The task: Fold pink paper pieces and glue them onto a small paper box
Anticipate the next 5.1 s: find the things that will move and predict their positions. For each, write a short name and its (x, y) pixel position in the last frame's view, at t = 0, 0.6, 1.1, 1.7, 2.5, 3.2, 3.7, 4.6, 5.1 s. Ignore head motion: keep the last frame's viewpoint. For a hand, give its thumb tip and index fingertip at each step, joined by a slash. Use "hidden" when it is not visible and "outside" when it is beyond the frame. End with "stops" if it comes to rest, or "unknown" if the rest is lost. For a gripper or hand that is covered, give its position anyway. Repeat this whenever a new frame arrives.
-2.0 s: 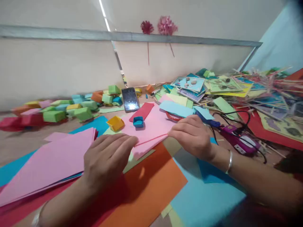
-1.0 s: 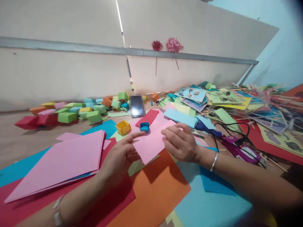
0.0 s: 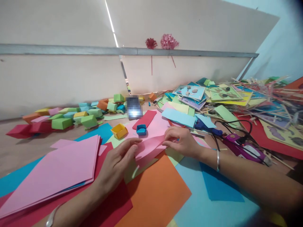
small pink paper piece: (151, 148) (151, 144) (151, 145) (152, 149) (152, 156) (157, 159) (157, 164) stops
left hand: (139, 146)/(142, 144) (139, 147)/(141, 151) (136, 145)/(141, 145) (139, 145)/(140, 150) (146, 155)/(146, 160) (145, 160)/(144, 166) (144, 165)/(141, 174) (149, 166)/(141, 172) (152, 168)/(146, 170)
right hand: (161, 143)/(166, 146) (160, 143)/(167, 144) (161, 142)/(162, 135) (164, 138)/(165, 142) (158, 150)/(159, 152) (171, 152)/(171, 155) (174, 154)/(174, 157) (171, 153)/(172, 155) (171, 153)/(173, 156)

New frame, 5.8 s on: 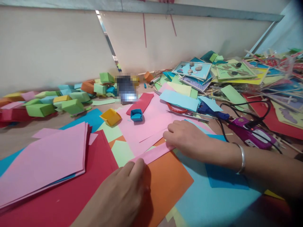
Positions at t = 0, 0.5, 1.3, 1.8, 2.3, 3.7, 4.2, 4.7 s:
small pink paper piece: (152, 155) (154, 154) (156, 151) (149, 137) (146, 128) (150, 150) stops
left hand: (143, 185)/(142, 195) (133, 189)/(138, 196) (141, 163)/(139, 172) (131, 137)/(131, 145) (124, 123)/(125, 122) (140, 151)/(147, 138) (134, 167)/(136, 173) (127, 174)/(132, 180)
right hand: (170, 140)/(171, 144) (184, 166)/(179, 163) (182, 153)/(180, 160) (167, 125)/(167, 128) (167, 124)/(173, 125) (162, 142)/(164, 148) (168, 150)/(173, 154) (166, 151)/(168, 155)

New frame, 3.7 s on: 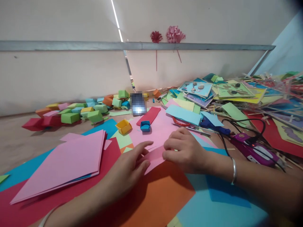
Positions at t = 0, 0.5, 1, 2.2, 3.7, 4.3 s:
left hand: (148, 157)/(153, 147) (140, 172)/(142, 179) (134, 179)/(137, 186) (139, 171)/(137, 183) unknown
right hand: (166, 150)/(168, 156) (171, 160)/(176, 164) (170, 161)/(172, 165) (167, 159)/(173, 162) (165, 162)/(173, 157) (163, 161)/(170, 157)

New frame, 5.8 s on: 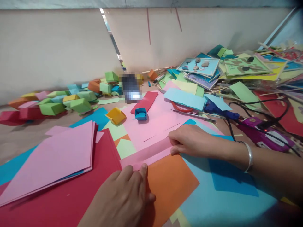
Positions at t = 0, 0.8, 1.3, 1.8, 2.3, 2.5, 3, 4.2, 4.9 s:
small pink paper piece: (150, 154) (145, 158) (151, 152) (154, 150) (152, 152) (152, 152) (153, 151) (159, 149) (153, 146)
left hand: (144, 191)/(147, 176) (125, 175)/(115, 196) unknown
right hand: (172, 152)/(179, 148) (173, 151)/(180, 148) (173, 146)/(171, 151) (162, 157)/(165, 157) (156, 155)/(162, 155) (155, 156)/(163, 153) (164, 152)/(171, 147) (184, 143)/(186, 142) (175, 145)/(175, 146)

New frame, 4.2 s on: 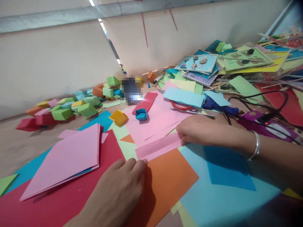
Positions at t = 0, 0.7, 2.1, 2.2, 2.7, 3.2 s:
small pink paper piece: (160, 147) (152, 144) (147, 153) (151, 149) (156, 147) (157, 146)
left hand: (133, 177)/(139, 177) (145, 167)/(135, 176) (149, 147)/(150, 137) (143, 145)/(145, 140) (141, 161)/(141, 169) (145, 154)/(141, 165)
right hand: (183, 140)/(185, 139) (173, 142)/(173, 142) (165, 135)/(162, 142) (164, 138)/(167, 145) (169, 143)/(173, 147) (169, 141)/(175, 143)

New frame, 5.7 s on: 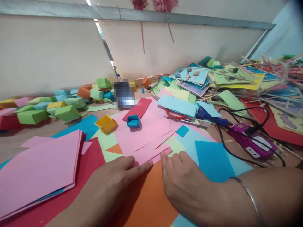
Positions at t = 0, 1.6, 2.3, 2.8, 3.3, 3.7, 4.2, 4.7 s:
small pink paper piece: (150, 156) (142, 163) (146, 161) (149, 165) (149, 162) (148, 166) (144, 155) (146, 153)
right hand: (174, 178)/(167, 174) (173, 172)/(171, 178) (161, 157)/(163, 164) (167, 162)/(169, 170) (162, 155)/(165, 164) (157, 159)/(161, 166) (160, 150)/(161, 156) (161, 152)/(163, 158)

